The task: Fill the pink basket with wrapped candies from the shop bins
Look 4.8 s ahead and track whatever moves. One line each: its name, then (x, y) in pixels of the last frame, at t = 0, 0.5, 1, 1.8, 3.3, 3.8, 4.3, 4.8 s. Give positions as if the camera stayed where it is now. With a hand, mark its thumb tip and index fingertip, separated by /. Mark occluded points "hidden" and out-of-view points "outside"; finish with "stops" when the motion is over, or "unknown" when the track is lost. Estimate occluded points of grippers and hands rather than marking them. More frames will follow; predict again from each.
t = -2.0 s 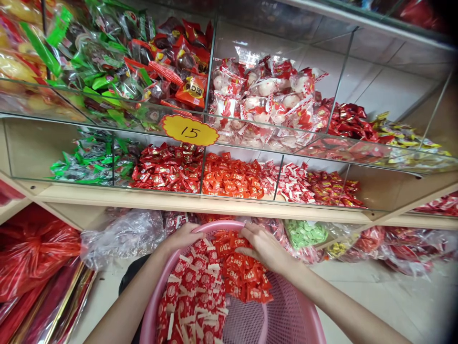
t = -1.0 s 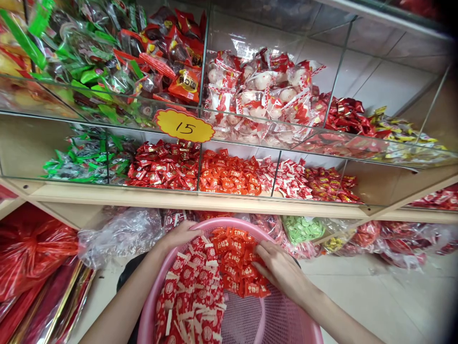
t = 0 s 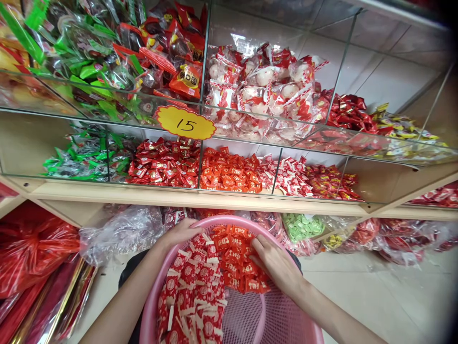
pink plastic mesh basket: (230, 294) (230, 293) (229, 293) (229, 287) (229, 282) (229, 283) (230, 289) (230, 291)
orange wrapped candy: hidden hidden hidden hidden hidden hidden (226, 173) (242, 207)
right hand: (255, 252)/(254, 253) (227, 264)/(226, 266) (226, 264)/(220, 262) (258, 173)/(256, 174) (249, 183)/(248, 174) (228, 181)/(226, 174) (224, 184)/(225, 179) (244, 215)/(239, 207)

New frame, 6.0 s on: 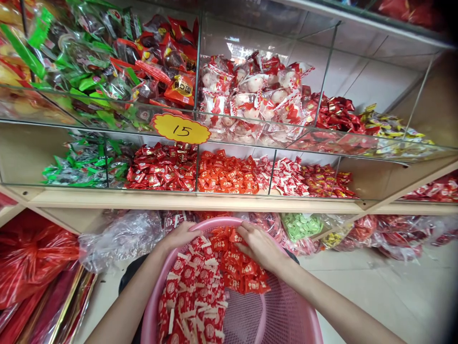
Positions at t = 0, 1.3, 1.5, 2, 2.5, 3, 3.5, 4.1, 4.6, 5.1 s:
orange wrapped candy: hidden hidden hidden hidden hidden hidden hidden hidden (246, 182) (264, 257)
right hand: (239, 242)/(239, 238) (268, 280)/(265, 283) (269, 278)/(266, 281) (266, 277)/(266, 277) (266, 280)/(263, 276) (266, 268)/(265, 269) (266, 259)/(266, 257) (238, 191)/(239, 188) (240, 182)/(243, 186) (269, 252)/(270, 259)

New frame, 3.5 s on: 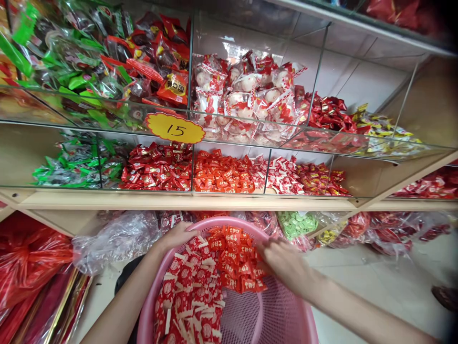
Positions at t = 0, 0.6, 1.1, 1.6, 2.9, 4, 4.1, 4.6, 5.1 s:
orange wrapped candy: hidden hidden (241, 182) (260, 256) (250, 257) hidden hidden hidden hidden
orange wrapped candy: hidden hidden hidden hidden hidden hidden hidden (236, 182) (249, 207)
right hand: (262, 257)/(262, 255) (234, 190)/(235, 187) (235, 181)/(238, 185) (264, 250)/(266, 257) (256, 257)/(256, 253) (234, 183)/(236, 179) (235, 183)/(236, 180) (238, 183)/(235, 185) (261, 207)/(259, 210)

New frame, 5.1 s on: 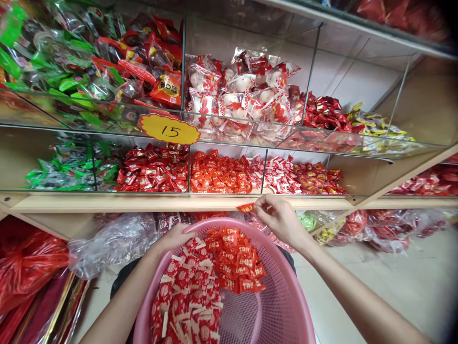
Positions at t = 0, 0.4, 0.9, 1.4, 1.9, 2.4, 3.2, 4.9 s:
orange wrapped candy: (246, 207) (259, 242) (247, 242) stops
orange wrapped candy: hidden hidden hidden hidden hidden (236, 177) (226, 236) (230, 234)
right hand: (258, 207)/(256, 210) (266, 238)/(268, 237) (253, 241)/(250, 240) (258, 232)/(254, 232) (227, 181)/(226, 178) (235, 175)/(232, 177) (221, 238)/(219, 243) (201, 185)/(212, 179)

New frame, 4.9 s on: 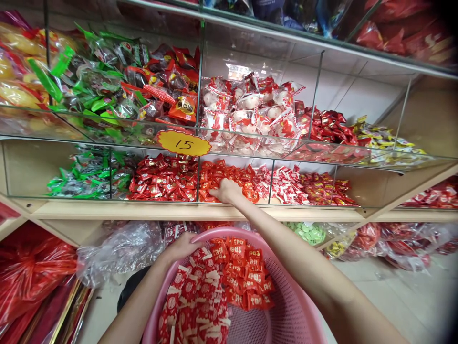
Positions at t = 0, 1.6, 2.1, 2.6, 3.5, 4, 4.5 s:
pink plastic mesh basket: (233, 303) (233, 310) (235, 316) stops
orange wrapped candy: hidden (217, 191) (240, 268) (239, 284) (238, 309) (238, 311) (242, 311)
right hand: (209, 194)/(219, 188) (213, 199)/(219, 200) (246, 274)/(238, 270) unknown

